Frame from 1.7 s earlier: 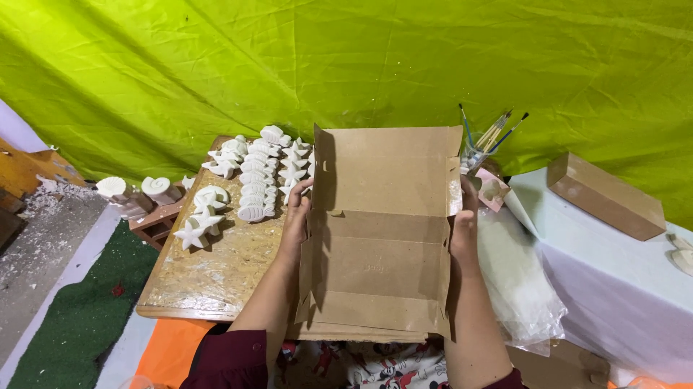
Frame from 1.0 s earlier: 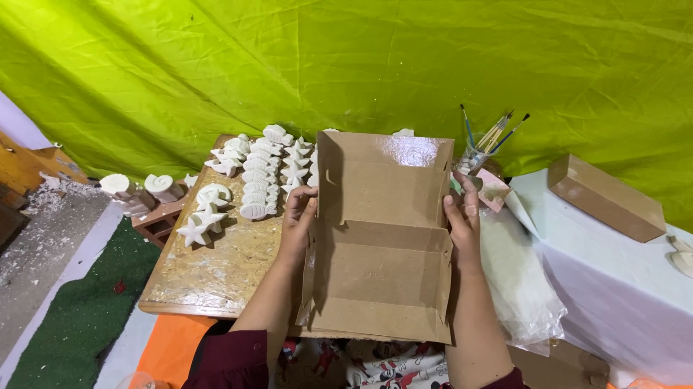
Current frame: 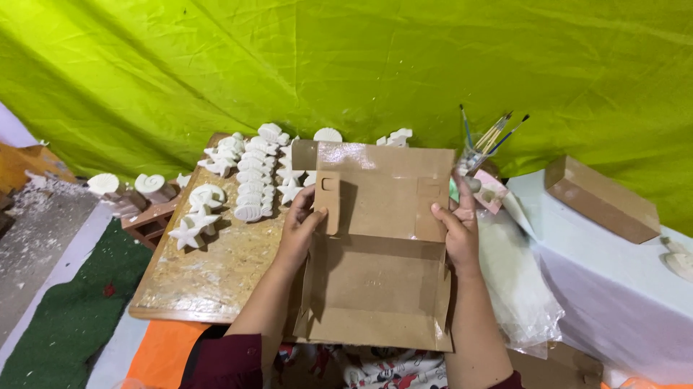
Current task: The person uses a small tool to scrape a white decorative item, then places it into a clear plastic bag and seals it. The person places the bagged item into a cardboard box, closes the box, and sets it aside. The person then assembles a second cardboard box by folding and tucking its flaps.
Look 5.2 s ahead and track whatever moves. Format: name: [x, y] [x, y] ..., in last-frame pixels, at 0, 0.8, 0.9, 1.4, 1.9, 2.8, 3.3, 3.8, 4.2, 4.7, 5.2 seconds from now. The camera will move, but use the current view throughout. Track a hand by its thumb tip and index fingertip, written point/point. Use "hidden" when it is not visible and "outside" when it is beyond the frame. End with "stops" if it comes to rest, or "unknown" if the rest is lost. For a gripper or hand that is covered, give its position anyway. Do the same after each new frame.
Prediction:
brown cardboard box with hinged lid: [379, 242] [375, 243] [378, 249] [385, 254] [381, 258] [387, 246] [346, 146] [343, 140] [368, 129] [379, 129] [359, 125]
left hand: [325, 214]/[320, 187] [323, 166]/[314, 157] [321, 174]/[311, 165] [333, 180]/[328, 151] [332, 178]/[330, 172] [354, 224]/[341, 173] [289, 163]/[261, 160] [254, 172]/[278, 158] [275, 166]/[311, 158] [358, 209]/[357, 192] [348, 196]/[352, 188]
right hand: [435, 205]/[453, 173] [441, 207]/[448, 179] [448, 206]/[452, 180] [459, 190]/[453, 188] [452, 195]/[453, 206] [468, 201]/[472, 191] [475, 203]/[432, 237] [373, 245]/[379, 206] [391, 235]/[383, 218] [394, 230]/[395, 224] [397, 217]/[404, 219]

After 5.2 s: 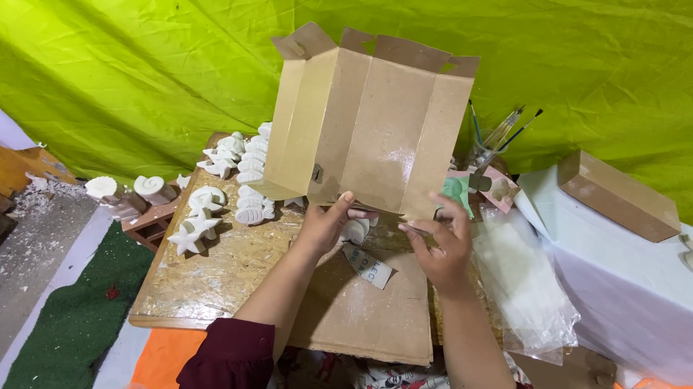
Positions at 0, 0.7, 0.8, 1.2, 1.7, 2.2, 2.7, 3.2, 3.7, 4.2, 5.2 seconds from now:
brown cardboard box with hinged lid: [363, 124] [376, 127] [374, 125] [374, 125] [371, 123] [368, 122] [366, 123] [368, 126] [370, 129] [369, 133] [393, 118]
left hand: [352, 199]/[356, 190] [374, 214]/[356, 202] [375, 213]/[356, 197] [378, 215]/[365, 200] [372, 215]/[363, 204] [371, 212]/[359, 207] [372, 211]/[361, 200] [382, 214]/[368, 203] [389, 219]/[375, 201] [338, 200]/[369, 210] [362, 210]/[367, 193]
right hand: [405, 223]/[412, 225] [396, 228]/[403, 240] [396, 227]/[403, 238] [394, 227]/[399, 236] [389, 237]/[399, 228] [392, 235]/[401, 237] [392, 234]/[396, 237] [395, 232]/[393, 236] [397, 230]/[403, 225] [413, 223]/[406, 221] [412, 220]/[419, 223]

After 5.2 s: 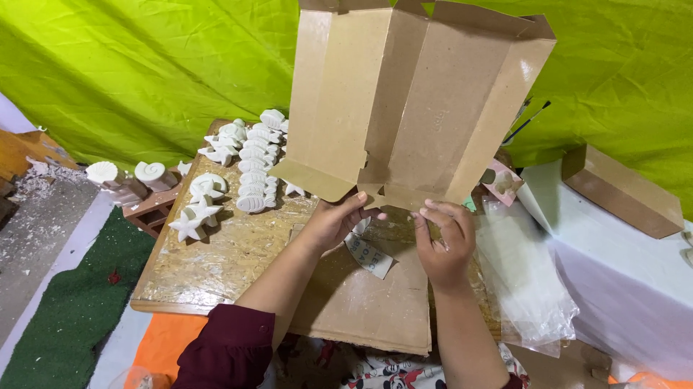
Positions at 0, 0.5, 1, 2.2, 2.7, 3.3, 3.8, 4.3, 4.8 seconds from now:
brown cardboard box with hinged lid: [398, 106] [406, 117] [429, 259] [404, 120] [404, 118] [402, 122] [399, 142] [410, 141] [395, 124]
left hand: [364, 200]/[370, 182] [378, 214]/[370, 200] [370, 213]/[384, 168] [379, 204]/[384, 206] [388, 204]/[383, 203] [384, 200]/[370, 190] [383, 215]/[376, 200] [362, 187]/[370, 193] [335, 171]/[337, 166]
right hand: [415, 211]/[422, 213] [420, 211]/[420, 205] [415, 207]/[419, 211] [407, 209]/[406, 212] [401, 213]/[402, 214] [400, 212]/[401, 213] [397, 215]/[397, 218] [387, 220]/[386, 213] [433, 227]/[460, 209]

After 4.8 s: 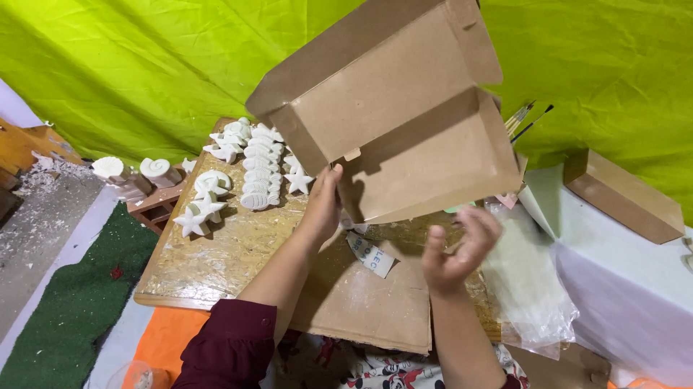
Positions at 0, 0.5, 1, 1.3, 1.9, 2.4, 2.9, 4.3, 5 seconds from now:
brown cardboard box with hinged lid: [398, 124] [426, 181] [448, 171] [473, 164] [456, 158] [451, 152] [450, 163] [435, 150] [428, 153]
left hand: [339, 170]/[340, 165] [346, 165]/[365, 169] [340, 176]/[347, 141] [391, 236]/[384, 175] [386, 207]/[380, 200] [381, 200]/[378, 198] stops
right hand: [435, 225]/[462, 208] [487, 209]/[488, 181] [503, 195]/[514, 211] [488, 204]/[516, 207] [430, 213]/[452, 202] [430, 217]/[445, 211] [424, 218]/[453, 211] [419, 213]/[441, 199] [404, 220]/[417, 194]

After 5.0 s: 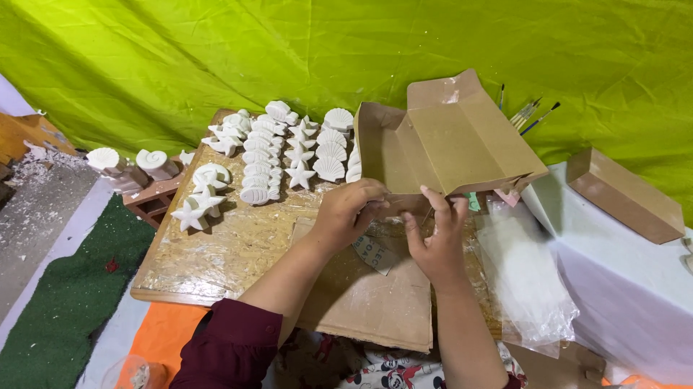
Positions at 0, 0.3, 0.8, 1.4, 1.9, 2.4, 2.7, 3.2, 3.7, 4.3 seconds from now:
brown cardboard box with hinged lid: [435, 149] [438, 149] [436, 149] [447, 144] [433, 168] [438, 161] [453, 156] [453, 152] [468, 142] [453, 158]
left hand: [384, 197]/[385, 198] [383, 195]/[378, 195] [392, 206]/[386, 206] [391, 208]/[393, 209] [380, 194]/[377, 189] [391, 213]/[386, 197] [393, 215]/[384, 207] [390, 213]/[384, 206] [395, 224]/[399, 210] [312, 165]/[312, 152]
right hand: [408, 216]/[422, 190] [407, 220]/[416, 200] [406, 221]/[423, 206] [411, 220]/[428, 205] [412, 240]/[411, 206] [411, 230]/[417, 218] [428, 219]/[440, 217] [407, 220]/[417, 214] [424, 225]/[423, 214] [481, 226]/[486, 227]

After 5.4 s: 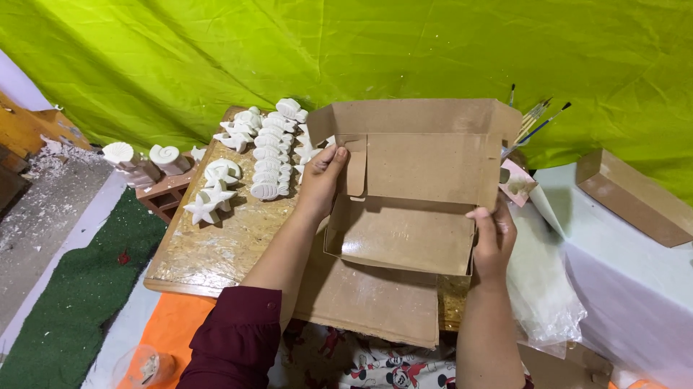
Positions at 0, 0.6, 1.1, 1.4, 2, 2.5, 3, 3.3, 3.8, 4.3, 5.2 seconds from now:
brown cardboard box with hinged lid: [412, 194] [413, 223] [413, 223] [413, 229] [413, 232] [410, 236] [413, 226] [415, 227] [419, 229] [410, 230] [459, 200]
left hand: [339, 150]/[344, 141] [352, 154]/[370, 158] [352, 163]/[367, 175] [289, 151]/[336, 120] [347, 160]/[360, 151] [350, 164]/[357, 161] [351, 170]/[348, 134] [354, 167]/[367, 147] [388, 197]/[387, 158] [372, 184]/[384, 167] [374, 175]/[369, 172]
right hand: [474, 211]/[470, 206] [506, 197]/[488, 202] [497, 195]/[489, 213] [513, 203]/[506, 182] [510, 195]/[492, 198] [501, 202]/[493, 224] [513, 203]/[523, 204] [514, 200]/[519, 203] [509, 203]/[521, 206] [416, 229]/[419, 218] [500, 276]/[486, 277]

